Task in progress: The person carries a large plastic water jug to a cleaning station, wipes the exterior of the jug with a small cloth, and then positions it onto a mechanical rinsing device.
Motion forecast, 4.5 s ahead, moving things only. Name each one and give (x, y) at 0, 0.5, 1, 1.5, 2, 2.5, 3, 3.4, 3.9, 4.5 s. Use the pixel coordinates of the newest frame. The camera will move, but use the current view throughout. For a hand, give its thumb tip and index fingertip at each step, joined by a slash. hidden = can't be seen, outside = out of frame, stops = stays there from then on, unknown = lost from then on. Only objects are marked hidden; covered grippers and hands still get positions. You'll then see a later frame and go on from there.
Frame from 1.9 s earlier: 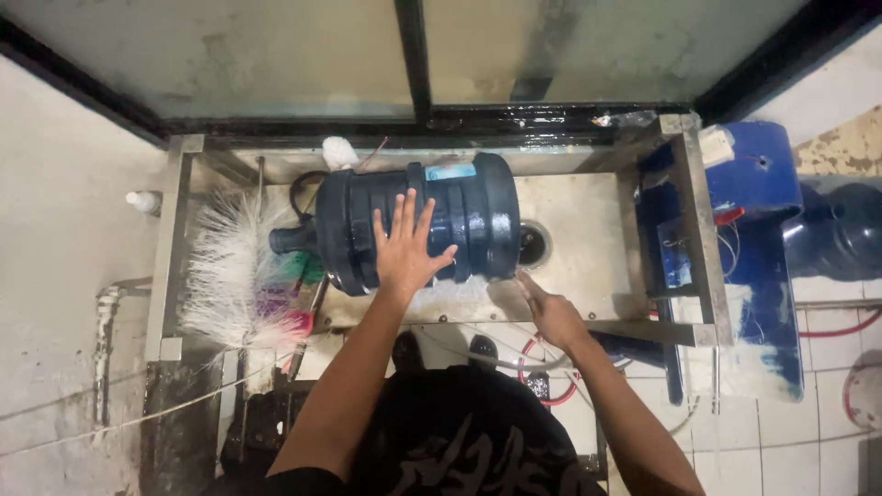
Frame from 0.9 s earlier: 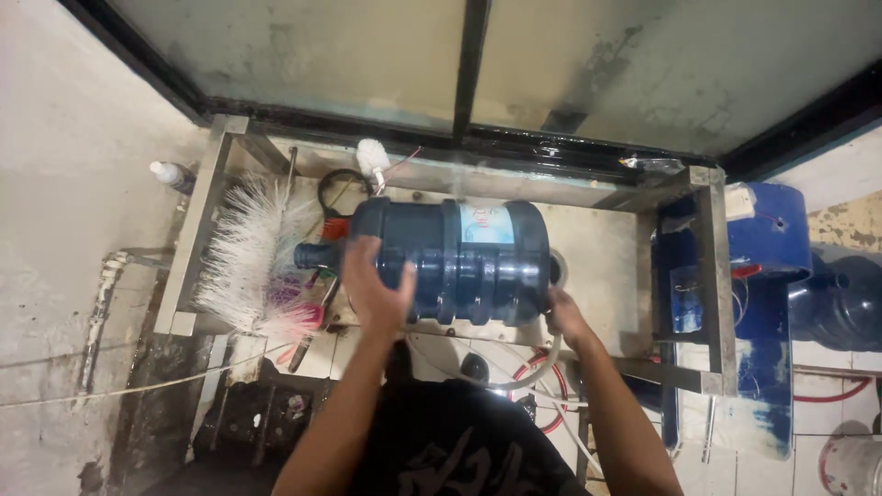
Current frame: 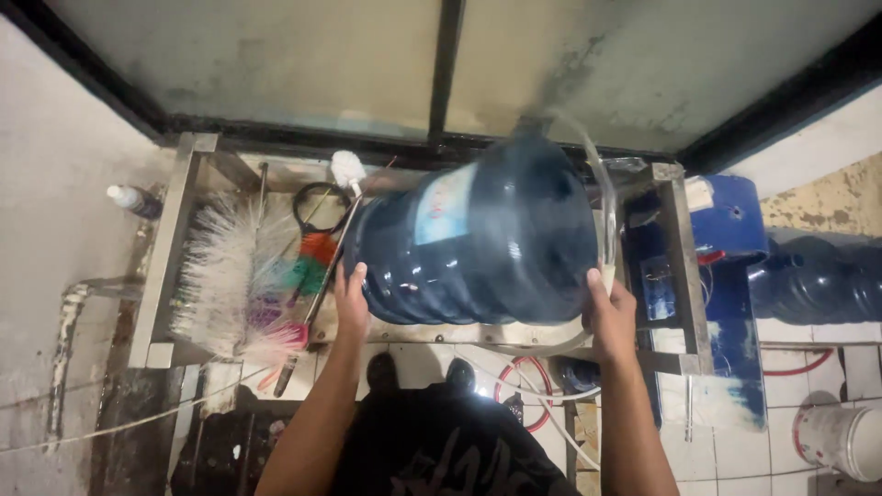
large blue plastic water jug with label: (471, 241) (473, 224) (450, 190) (433, 195) (402, 196) (410, 216) (373, 192) (364, 193) (337, 194) (306, 208)
white flexible water hose: (590, 328) (584, 318) (514, 345) (541, 337) (552, 343) (572, 337) (508, 352) (489, 343) (481, 344) (465, 342)
left hand: (360, 266)/(355, 249) (400, 277)/(361, 236) (487, 227)/(475, 203) (413, 246)/(412, 224) (381, 229)/(352, 205) (352, 242)/(365, 193) (400, 262)/(366, 188) (367, 264)/(352, 235) (385, 289)/(326, 238) (358, 282)/(301, 251)
right hand: (591, 275)/(580, 285) (565, 288)/(571, 279) (528, 279)/(522, 258) (547, 261)/(545, 241) (530, 263)/(525, 240) (539, 253)/(537, 231) (494, 271)/(493, 253) (475, 259)/(473, 247) (457, 270)/(454, 263) (455, 272)/(441, 276)

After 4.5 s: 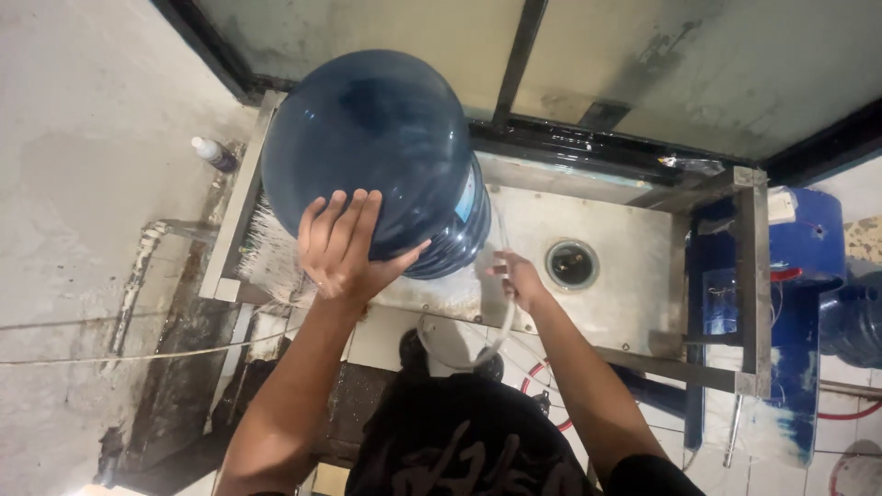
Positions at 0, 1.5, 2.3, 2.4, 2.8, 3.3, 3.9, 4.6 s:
large blue plastic water jug with label: (379, 163) (454, 243) (453, 255) (453, 255) (453, 255) (442, 259) (446, 257) (437, 256)
white flexible water hose: (506, 324) (556, 364) (633, 293) (623, 295) (606, 296) (634, 311) (642, 246) (636, 315)
left hand: (421, 237)/(375, 197) (475, 247)/(445, 218) (605, 334)/(594, 317) (601, 326)/(593, 314) (603, 308)/(598, 287) (547, 281)/(543, 228) (547, 280)/(543, 227) (452, 258)/(445, 232)
right hand: (505, 253)/(490, 256) (571, 304)/(562, 308) (664, 253)/(654, 242) (653, 257)/(640, 248) (589, 327)/(576, 320) (650, 275)/(640, 286) (651, 216)/(653, 220) (538, 273)/(533, 222)

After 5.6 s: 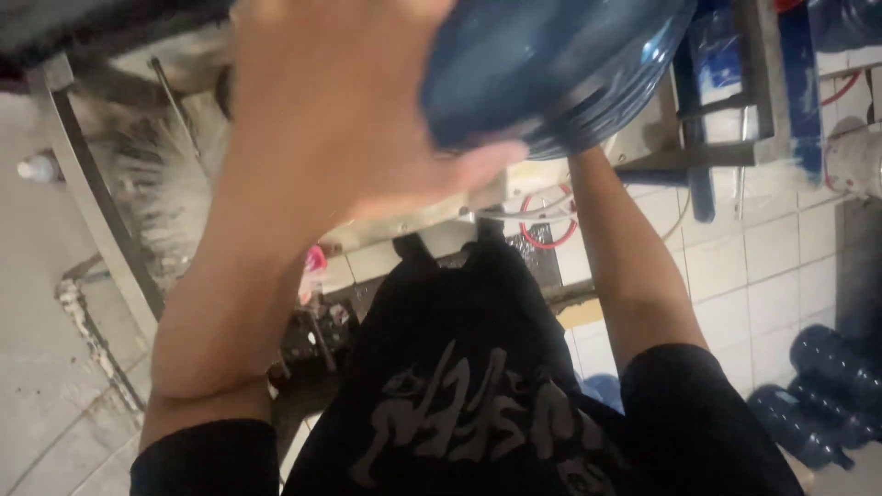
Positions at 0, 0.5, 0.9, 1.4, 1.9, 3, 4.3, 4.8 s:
large blue plastic water jug with label: (551, 69) outside outside (707, 173) (801, 420) (853, 441) (756, 334) (764, 315)
left hand: (486, 157)/outside (780, 51)/outside outside (728, 117)/outside (832, 447)/outside (795, 233)/(780, 232) (754, 244)/(711, 230) (773, 220)/(737, 201)

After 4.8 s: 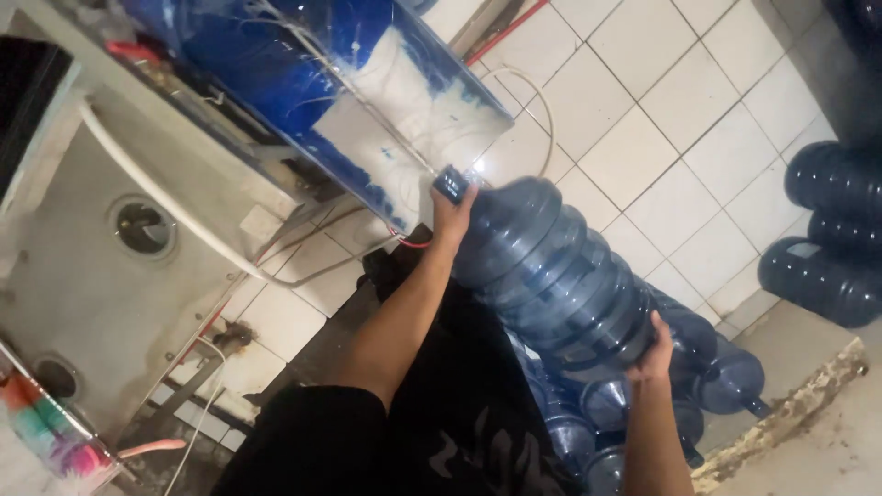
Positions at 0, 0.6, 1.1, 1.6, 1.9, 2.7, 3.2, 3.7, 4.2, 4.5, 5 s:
large blue plastic water jug with label: (549, 276) (491, 209) (399, 144) (395, 127) (392, 124) (408, 114) (409, 124) (399, 132) (392, 121) (399, 124) (404, 129)
left hand: (475, 184)/(447, 172) (438, 144)/(402, 120) (116, 3)/outside outside outside outside outside outside (406, 144)/(405, 100) (440, 148)/(427, 87) (469, 119)/(457, 85)
right hand: (657, 311)/(632, 299) (591, 223)/(568, 213) (495, 186)/(511, 165) (477, 168)/(493, 147) (478, 165)/(496, 143) (459, 156)/(435, 153) (513, 116)/(498, 126) (500, 150)/(519, 144) (420, 229)/(493, 211) (426, 224)/(496, 204) (511, 128)/(502, 136)

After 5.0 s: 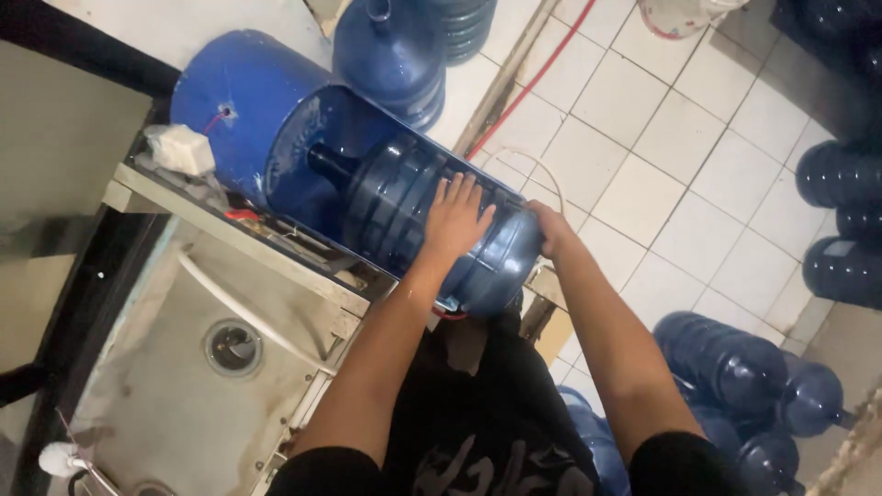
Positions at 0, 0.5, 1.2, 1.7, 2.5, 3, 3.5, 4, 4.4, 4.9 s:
left hand: (492, 208)/(476, 184) (460, 245)/(458, 213) (472, 275)/(457, 234) (458, 234)/(437, 200) (454, 229)/(423, 195) (455, 223)/(421, 187) (456, 227)/(431, 192) (463, 226)/(440, 196) (480, 241)/(454, 206) (482, 265)/(458, 224)
right hand: (525, 205)/(518, 212) (514, 225)/(548, 213) (502, 264)/(529, 230) (549, 201)/(544, 205) (551, 215)/(518, 218) (540, 267)/(536, 247) (543, 205)/(520, 212) (529, 232)/(532, 213) (482, 303)/(520, 264) (499, 259)/(539, 230)

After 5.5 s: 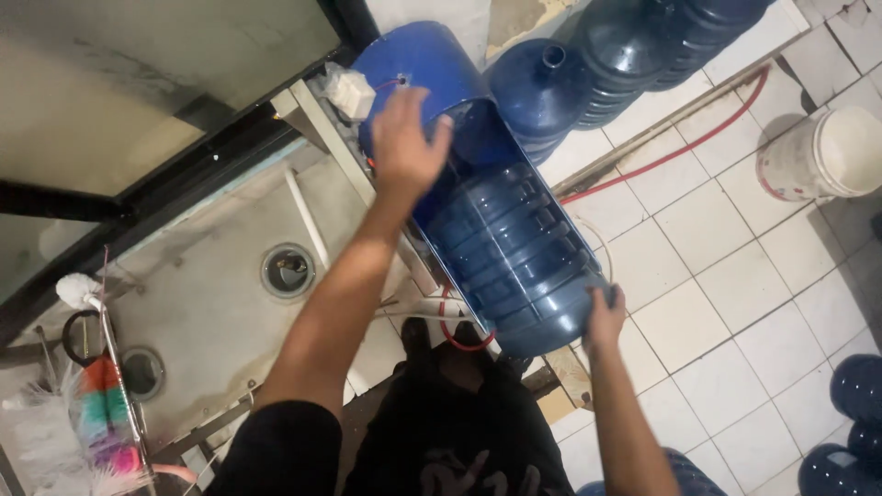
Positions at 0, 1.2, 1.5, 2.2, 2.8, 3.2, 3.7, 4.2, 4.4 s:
large blue plastic water jug with label: (513, 255) (524, 252) (530, 259) (634, 418) outside outside outside (111, 292) (149, 266)
left hand: (447, 122)/(425, 92) (555, 271)/(556, 227) (522, 196)/(484, 161) (601, 357)/(552, 322) (715, 417)/(696, 403) (608, 378)/(639, 368) (218, 408)/(272, 364) (109, 309)/(194, 290) (153, 293)/(222, 280)
right hand: (595, 287)/(610, 282) (575, 297)/(614, 287) (588, 290)/(612, 293) (702, 485)/(707, 477) outside outside outside outside (31, 297)/outside

